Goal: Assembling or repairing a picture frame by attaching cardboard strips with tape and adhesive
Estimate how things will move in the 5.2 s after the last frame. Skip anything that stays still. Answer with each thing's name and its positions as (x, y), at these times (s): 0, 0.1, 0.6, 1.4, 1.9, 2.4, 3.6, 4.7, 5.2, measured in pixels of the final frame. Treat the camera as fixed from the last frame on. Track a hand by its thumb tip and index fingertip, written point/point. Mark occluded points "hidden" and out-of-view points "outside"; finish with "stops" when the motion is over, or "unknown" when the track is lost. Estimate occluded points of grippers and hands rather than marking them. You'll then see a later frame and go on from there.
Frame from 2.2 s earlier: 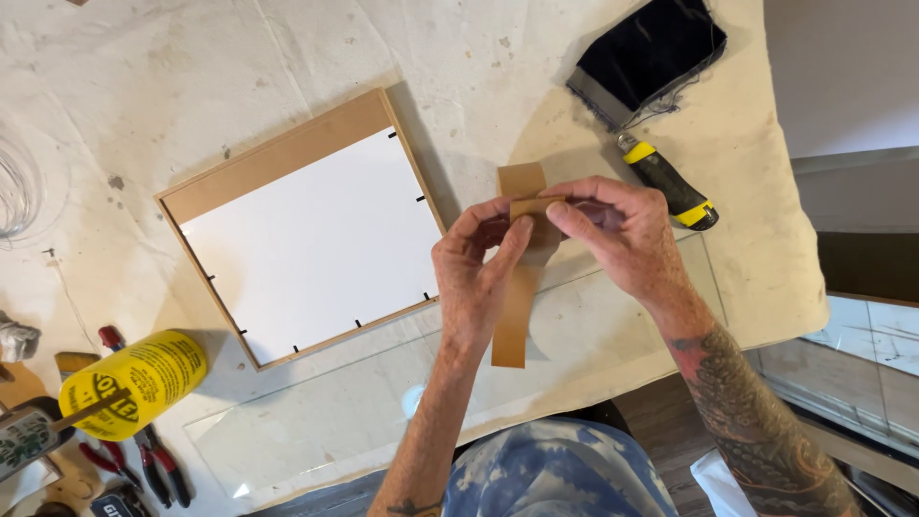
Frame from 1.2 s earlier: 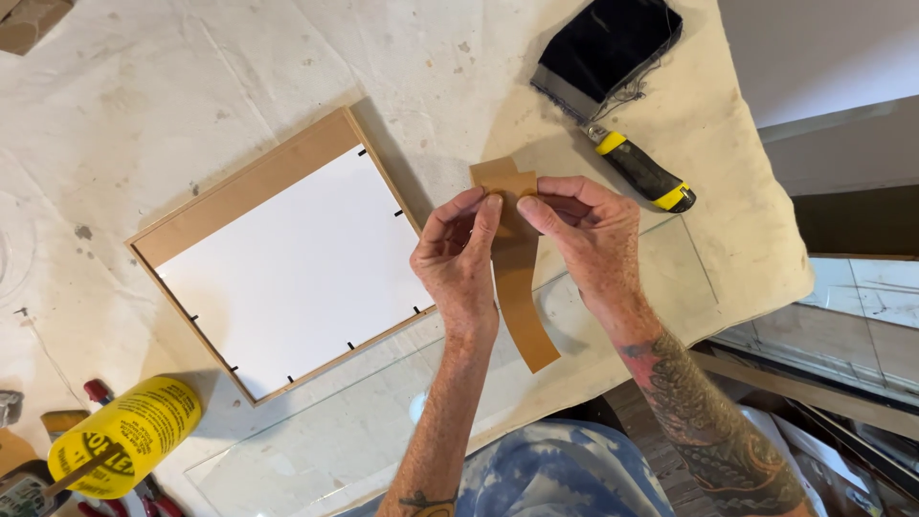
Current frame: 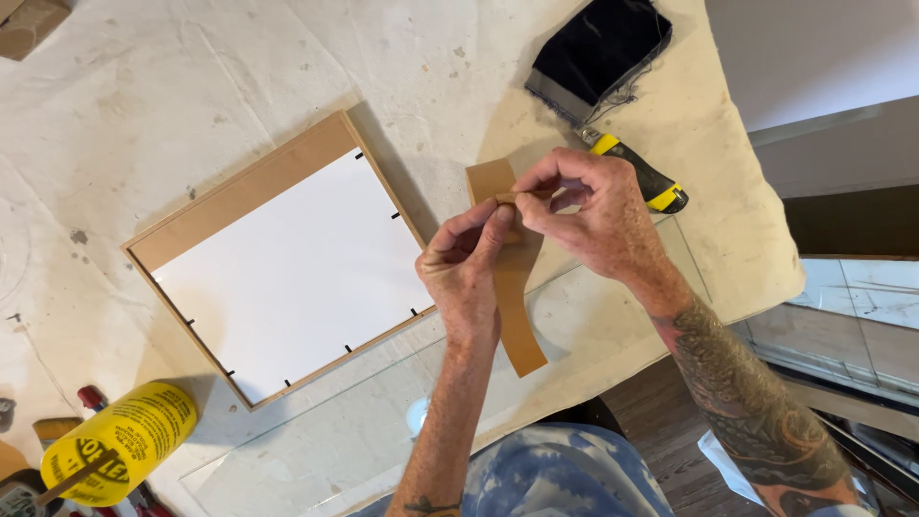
brown paper tape strip: (511, 287) (512, 285) (515, 296) (512, 302) (513, 293) (499, 325) (516, 314) (527, 320) (523, 321)
yellow and black utility knife: (642, 174) (642, 174) (642, 174) (642, 174) (642, 174) (642, 174) (642, 174) (640, 251) (624, 251)
left hand: (510, 212)/(494, 202) (508, 215)/(493, 205) (517, 228)/(502, 218) (523, 232)/(508, 217) (503, 232)/(488, 215) (499, 239)/(495, 234) (518, 251)/(522, 244) (458, 246)/(462, 221) (488, 257)/(478, 222)
right hand: (510, 204)/(514, 191) (517, 206)/(522, 196) (535, 215)/(522, 192) (517, 222)/(516, 210) (577, 210)/(567, 190) (530, 234)/(531, 223) (530, 246)/(540, 231) (640, 252)/(623, 218) (616, 245)/(591, 223)

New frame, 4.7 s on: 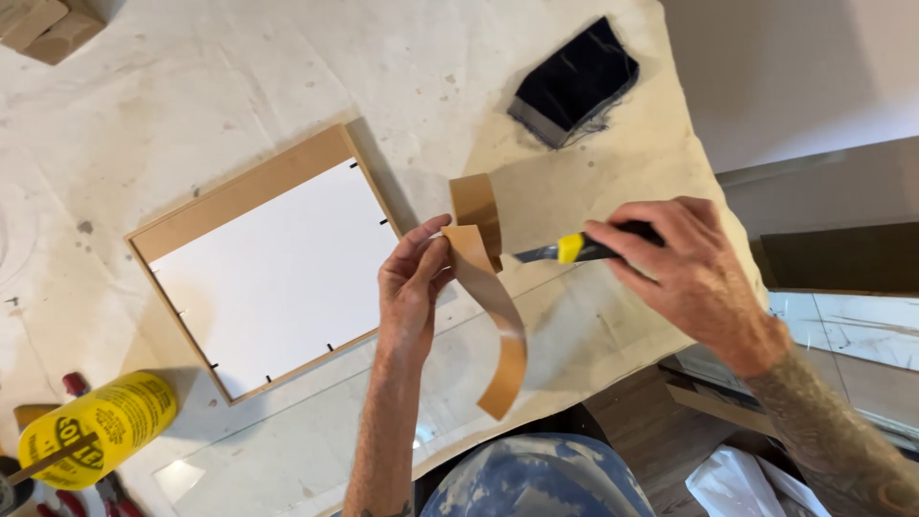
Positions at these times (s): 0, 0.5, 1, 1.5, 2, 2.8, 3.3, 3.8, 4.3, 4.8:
brown paper tape strip: (503, 316) (498, 315) (491, 310) (485, 311) (488, 316) (472, 321) (463, 327) (460, 324) (458, 327) (464, 330)
yellow and black utility knife: (600, 244) (583, 241) (569, 218) (582, 208) (586, 243) (568, 225) (567, 225) (571, 232) (576, 232) (565, 241)
left hand: (442, 243)/(447, 221) (468, 253)/(461, 221) (485, 251)/(487, 233) (482, 253)/(481, 228) (449, 237)/(469, 252) (487, 263)/(485, 245) (485, 266)/(487, 253) (489, 268)/(493, 255) stops
right hand: (608, 255)/(591, 219) (585, 245)/(561, 222) (569, 220)/(546, 198) (608, 221)/(576, 180) (598, 256)/(572, 225) (574, 230)/(549, 210) (579, 237)/(546, 206) (590, 256)/(553, 213) (590, 252)/(557, 212) (574, 261)/(547, 221)

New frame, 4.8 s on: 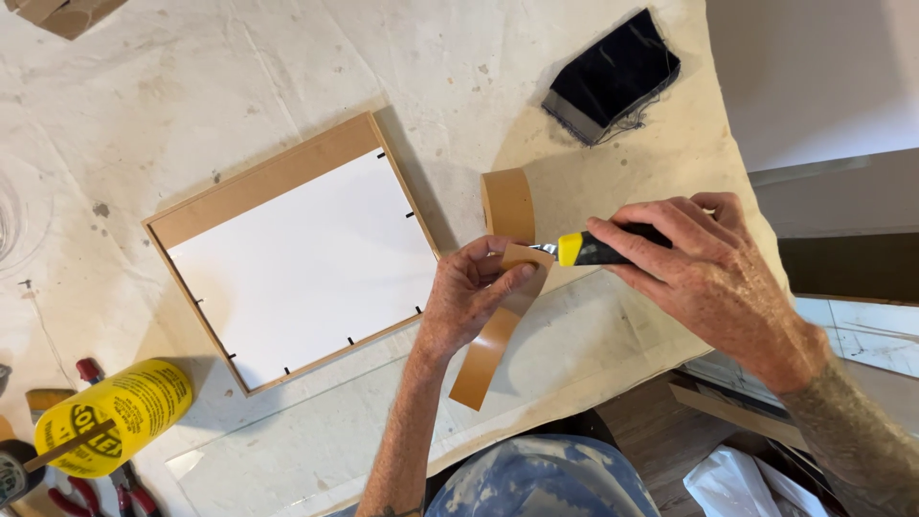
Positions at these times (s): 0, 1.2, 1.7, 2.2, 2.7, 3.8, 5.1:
brown paper tape strip: (497, 330) (499, 329) (491, 329) (487, 301) (472, 282) (490, 422) (403, 457)
roll of brown paper tape: (508, 207) (508, 207) (508, 207) (508, 207) (508, 210) (504, 113) (504, 113)
yellow and black utility knife: (615, 244) (611, 247) (608, 249) (640, 195) stops
left hand: (529, 270)/(527, 255) (533, 269)/(528, 242) (536, 270)/(532, 243) (509, 224)/(507, 210) (471, 173)/(463, 156) (403, 323)/(415, 297) outside
right hand: (616, 263)/(592, 222) (610, 265)/(589, 221) (610, 261)/(588, 225) (631, 209)/(638, 172) (527, 217)/(505, 158) (458, 368)/(445, 342) (482, 367)/(489, 336)

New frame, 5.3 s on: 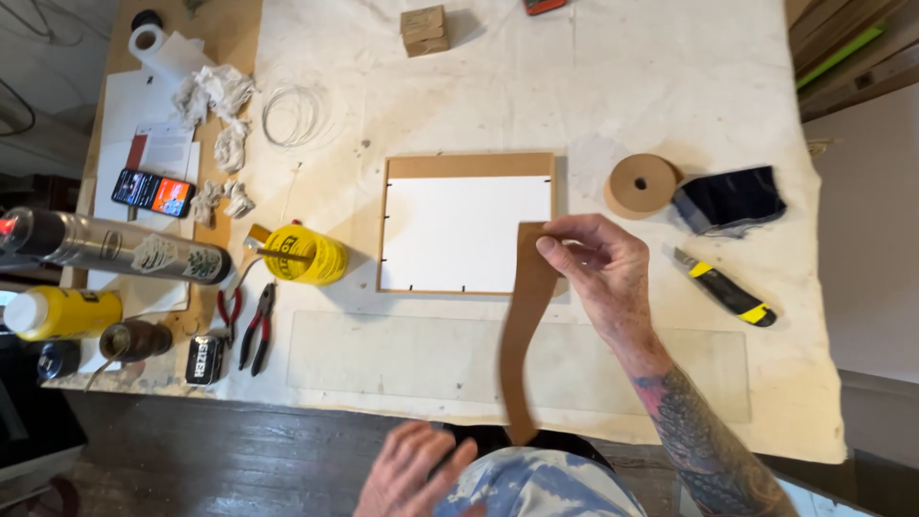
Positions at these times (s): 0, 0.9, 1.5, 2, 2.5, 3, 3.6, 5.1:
brown paper tape strip: (517, 330) (469, 360) (444, 351) (444, 351) (444, 351) (444, 351) (444, 351) (462, 351)
yellow plastic cup: (304, 254) (304, 254) (304, 254) (315, 253) (330, 251) (329, 250) (308, 250) (308, 250)
foam brush with wooden handle: (286, 256) (286, 256) (286, 256) (285, 243) (291, 236) (299, 234) (473, 356) (444, 357)
left hand: (488, 505)/(473, 441) (373, 344)/(372, 345) (319, 312)/(255, 289) (340, 277)/(273, 240) (353, 277)/(287, 237) (352, 275)/(285, 238) (364, 360)/(352, 345) (393, 357)/(392, 344)
right hand: (542, 243)/(548, 233) (499, 370)/(499, 352) (373, 291)/(372, 283) (277, 247)/(283, 237) (282, 236)/(299, 233) (286, 234)/(307, 230) (476, 354)/(476, 352) (445, 357)/(443, 352)

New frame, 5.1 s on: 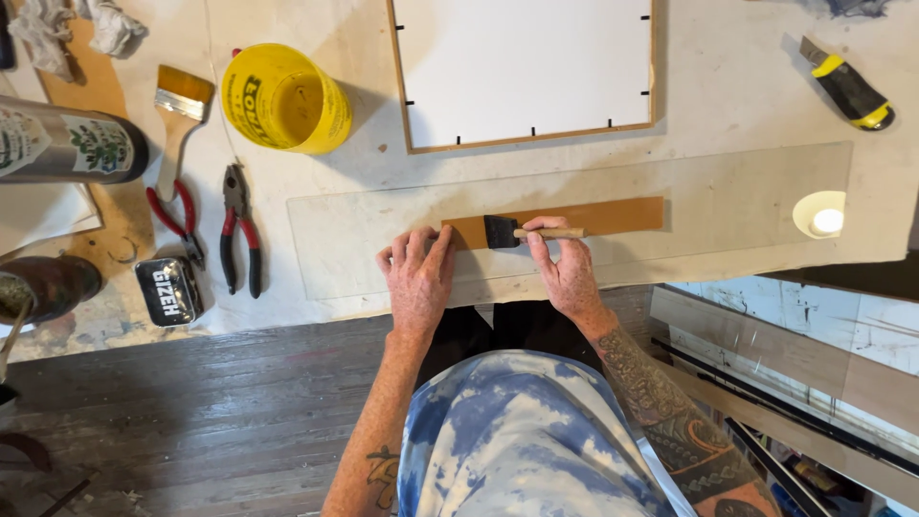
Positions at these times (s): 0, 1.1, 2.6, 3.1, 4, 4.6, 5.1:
brown paper tape strip: (553, 221) (566, 225) (491, 235) (541, 219) (526, 229) (532, 209) (543, 221)
foam brush with wooden handle: (528, 233) (722, 221) (499, 250) (433, 255) (289, 77) (269, 104) (269, 104)
left hand: (451, 244)/(449, 228) (452, 249)/(453, 230) (622, 273)/(588, 252) (611, 249)/(567, 218) (550, 224)/(559, 219) (516, 225)/(502, 194) (507, 238)/(495, 201)
right hand: (533, 233)/(525, 227) (721, 218)/(714, 216) (493, 249)/(497, 242) (430, 254)/(446, 232) (264, 84)/(288, 81) (591, 220)/(580, 130) (643, 254)/(641, 237)

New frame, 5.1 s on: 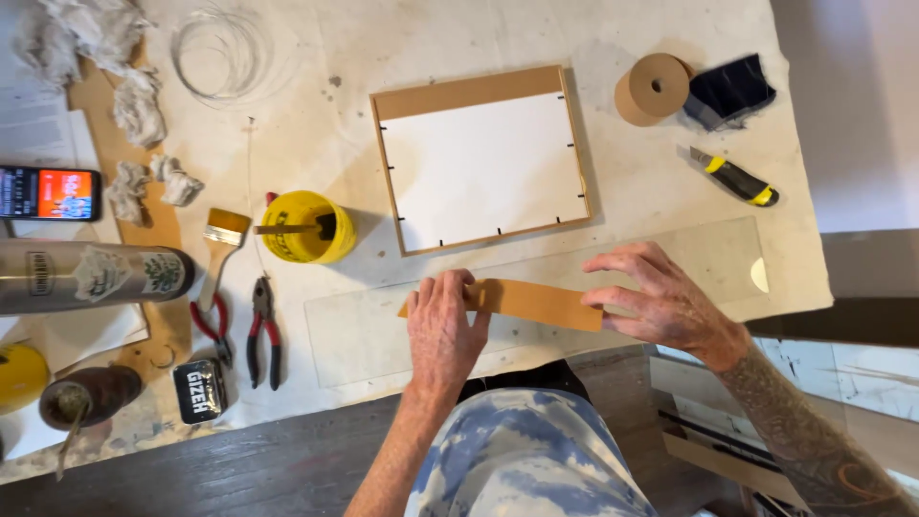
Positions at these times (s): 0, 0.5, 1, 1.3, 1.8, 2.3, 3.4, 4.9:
brown paper tape strip: (510, 297) (520, 312) (508, 241) (495, 226) (490, 227) (489, 227) (490, 231) (481, 241)
left hand: (485, 314)/(471, 285) (434, 330)/(424, 303) (427, 265)/(414, 244) (417, 242)/(402, 217) (417, 243)/(402, 218) (414, 247)/(401, 222) stops
right hand: (588, 314)/(582, 301) (600, 324)/(595, 307) (596, 231)/(610, 230) (580, 215)/(583, 212) (575, 218)/(580, 218) (573, 220)/(582, 221) (573, 227)/(578, 222) (600, 212)/(615, 197)

